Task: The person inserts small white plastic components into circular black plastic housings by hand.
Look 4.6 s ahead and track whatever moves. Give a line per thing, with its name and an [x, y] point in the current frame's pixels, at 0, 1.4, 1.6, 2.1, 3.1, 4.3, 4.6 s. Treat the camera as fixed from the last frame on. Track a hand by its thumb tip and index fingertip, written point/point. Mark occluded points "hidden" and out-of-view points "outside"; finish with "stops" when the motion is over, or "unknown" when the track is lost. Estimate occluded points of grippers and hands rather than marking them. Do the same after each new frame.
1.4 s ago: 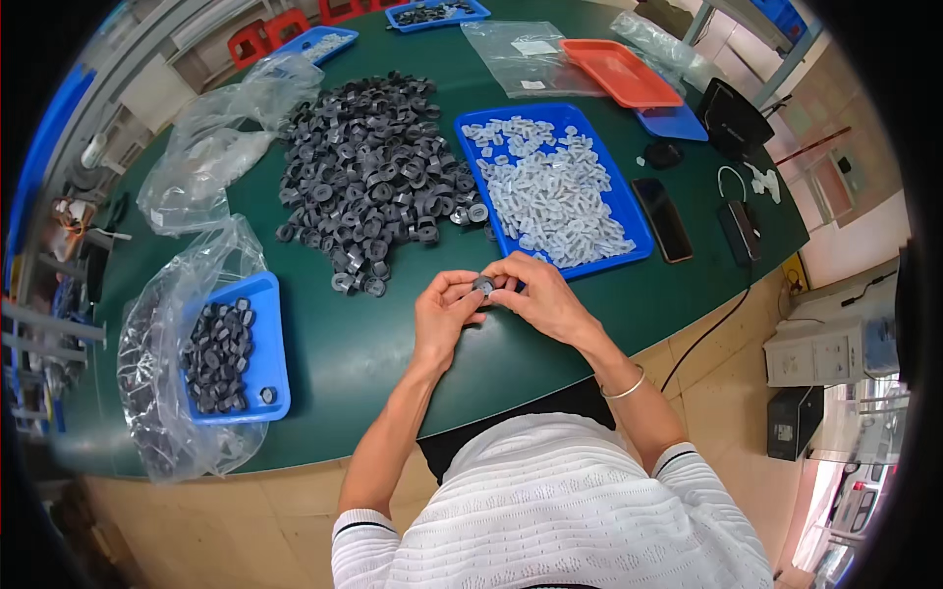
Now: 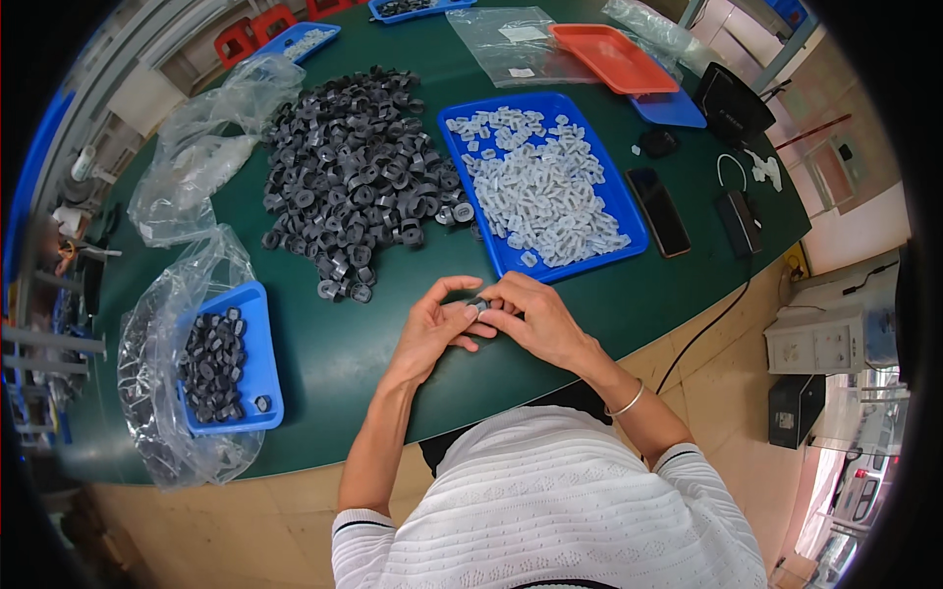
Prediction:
black round housing: hidden [398, 305] [397, 310] [419, 314] [451, 298] stops
left hand: [478, 308]/[480, 298] [391, 316]/[386, 312] [385, 329]/[379, 304] [419, 328]/[409, 306] [448, 311]/[444, 288] stops
right hand: [487, 314]/[489, 304] [532, 266]/[532, 253] [535, 262]/[534, 254] [457, 304]/[458, 301] [468, 299]/[469, 294] stops

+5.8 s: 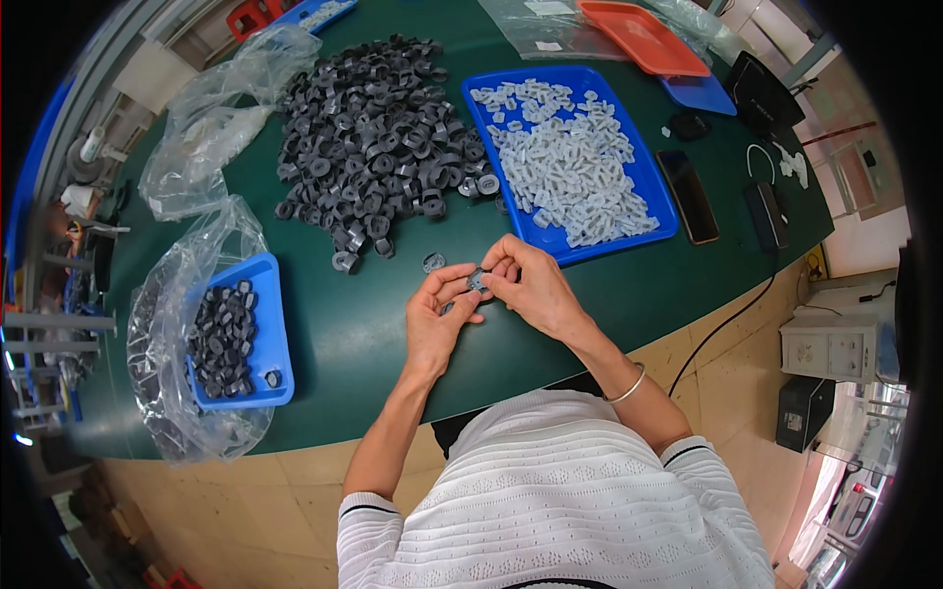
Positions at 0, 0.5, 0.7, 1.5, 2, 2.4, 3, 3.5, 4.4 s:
black round housing: [479, 280] [478, 280] [477, 278] [488, 306] [487, 315] [496, 308] [485, 306] [466, 296] [435, 281]
left hand: [475, 296]/[471, 268] [477, 294]/[470, 268] [476, 294]/[470, 268] [489, 306]/[491, 288] [493, 315]/[495, 301] [482, 305]/[489, 306] [475, 295]/[473, 304] [411, 259]/[412, 260] [465, 275]/[447, 258]
right hand: [486, 281]/[490, 271] [478, 280]/[481, 275] [477, 276]/[478, 272] [497, 321]/[482, 297] [494, 334]/[483, 312] [502, 309]/[498, 309] [486, 306]/[489, 297] [547, 214]/[544, 205] [466, 255]/[464, 250]

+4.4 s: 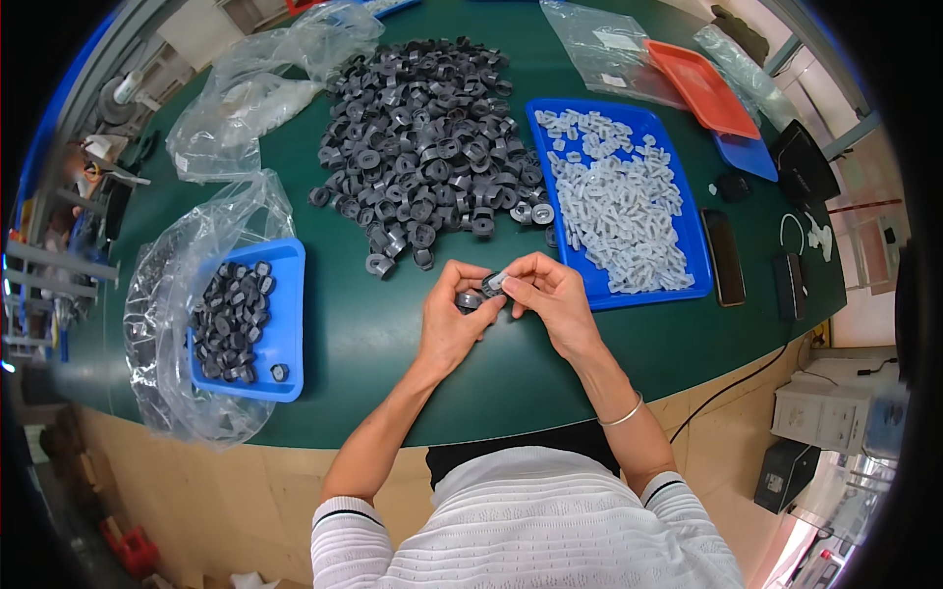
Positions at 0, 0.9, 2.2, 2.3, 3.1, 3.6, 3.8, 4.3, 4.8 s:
black round housing: [469, 300] hidden [458, 310] [457, 310] [449, 302] hidden hidden hidden hidden
black round housing: [491, 286] [480, 284] [485, 286] [484, 285] [483, 297] [488, 301] [486, 305] [486, 300] [488, 295]
left hand: [501, 299]/[484, 279] [469, 292]/[472, 270] [484, 295]/[479, 276] [483, 293]/[478, 274] [480, 298]/[478, 290] [480, 298]/[481, 293] [478, 293]/[482, 289] [482, 290]/[485, 291] [488, 288]/[487, 281]
right hand: [507, 280]/[506, 274] [492, 284]/[495, 288] [487, 288]/[490, 287] [486, 288]/[489, 288] [492, 312]/[481, 285] [491, 316]/[480, 290] [486, 314]/[482, 291] [489, 314]/[485, 293] [493, 305]/[488, 287]

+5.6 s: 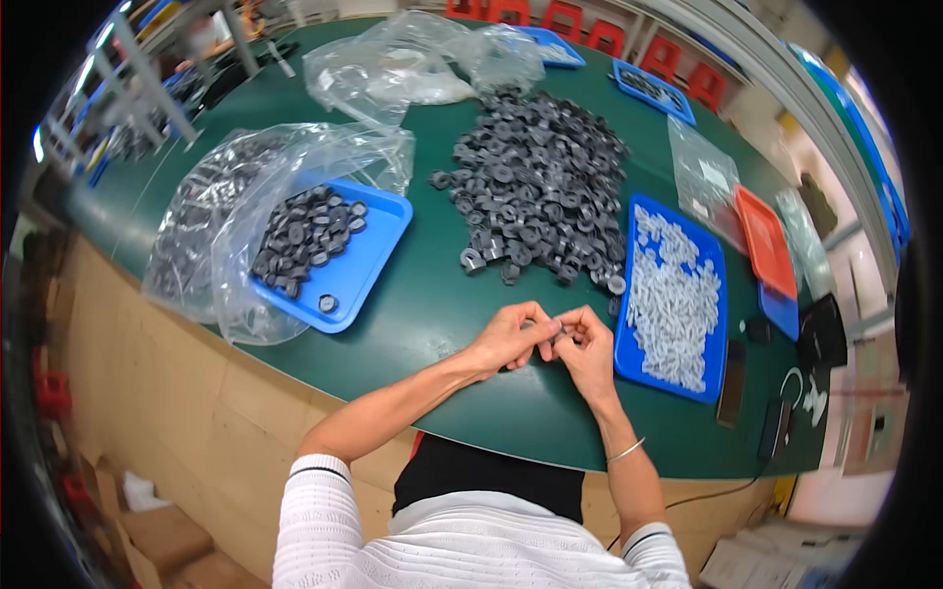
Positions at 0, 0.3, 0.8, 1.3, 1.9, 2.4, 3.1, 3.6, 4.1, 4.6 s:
black round housing: hidden hidden hidden hidden hidden [406, 279] [507, 349] [504, 352] [497, 361] [504, 363]
left hand: [555, 321]/[543, 334] [549, 323]/[536, 332] [336, 282]/[325, 240] [297, 226]/[297, 209] [316, 229]/[302, 210] [404, 299]/[381, 246] [493, 360]/[497, 331] [498, 357]/[503, 333] [495, 366]/[493, 347] [496, 367]/[501, 353]
right hand: [550, 330]/[553, 324] [540, 331]/[545, 321] [523, 349]/[523, 334] [504, 347]/[501, 340] [505, 354]/[500, 350] [508, 357]/[503, 346] [510, 365]/[519, 338] [508, 368]/[515, 348] stops

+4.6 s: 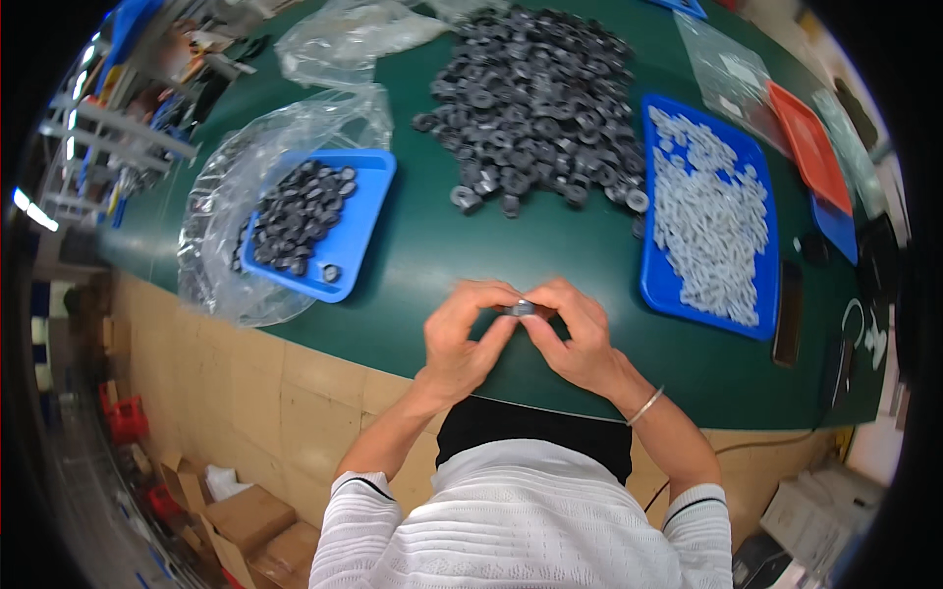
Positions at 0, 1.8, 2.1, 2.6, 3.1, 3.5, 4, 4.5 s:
small blue tray: [318, 224] [306, 216] [249, 229] [232, 209] [227, 173] [317, 194] [369, 211] [357, 202]
clear plastic bag of black parts: [255, 205] [220, 242] [216, 246] [215, 238] [221, 245] [217, 250] [296, 204] [306, 184]
left hand: [514, 314]/[514, 299] [247, 252]/[232, 246] [225, 234]/[214, 231] [209, 205]/[203, 206] [212, 205]/[211, 207] [249, 265]/[235, 257] [207, 262]/[196, 281] [230, 207]/[209, 223]
right hand: [526, 320]/[529, 300] [375, 188]/[384, 194] [283, 153]/[287, 166] [249, 155]/[261, 160] [235, 134]/[257, 132] [361, 144]/[372, 144] [425, 205]/[428, 187] [411, 196]/[429, 181]

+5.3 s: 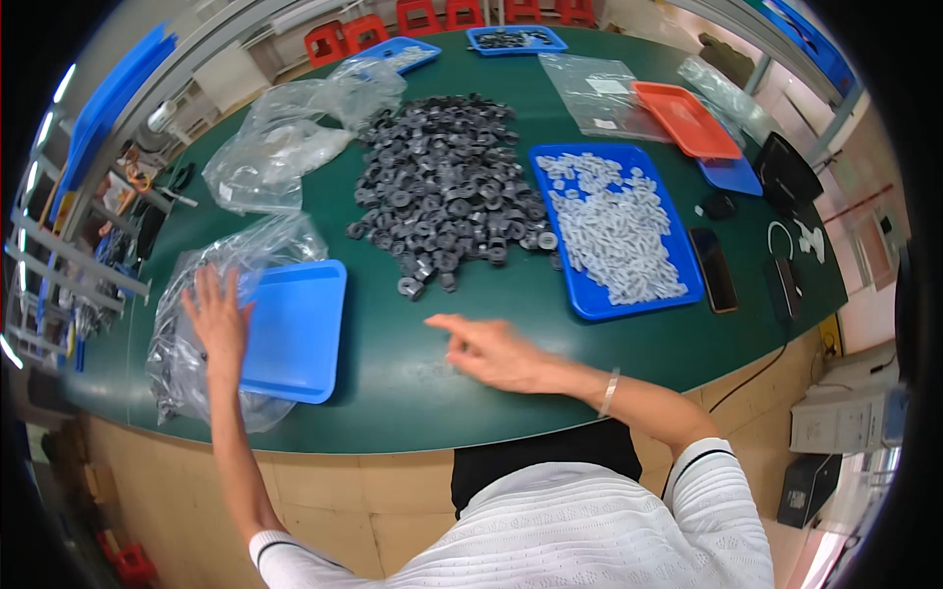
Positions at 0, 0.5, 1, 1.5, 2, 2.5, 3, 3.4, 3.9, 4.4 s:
blue tray of white inserts: [614, 228] [631, 228] [636, 222] [634, 237] [626, 240] stops
handful of black housings: [519, 228] [544, 227] [537, 207] [543, 299] [552, 301] stops
black round housing: hidden hidden hidden hidden hidden hidden hidden [534, 279] [518, 281] [542, 322]
small white plastic insert: hidden hidden hidden hidden hidden hidden [617, 288] [548, 281] [553, 300] [559, 320]
left hand: [252, 304]/[245, 275] [535, 256]/[543, 243] [555, 215]/[545, 187] [534, 312]/[544, 276] [532, 196]/[530, 175] [518, 267]/[532, 249] [523, 283]/[526, 267] [528, 289]/[534, 271] [513, 294]/[517, 279] [544, 342]/[542, 326]
right hand: [457, 356]/[440, 313] [596, 325]/[600, 309] [605, 317]/[607, 305] [609, 340]/[610, 328] [615, 296]/[613, 288] [639, 290]/[636, 279] [621, 293]/[623, 286] [564, 285]/[567, 279] [548, 285]/[552, 279] [563, 324]/[552, 313]

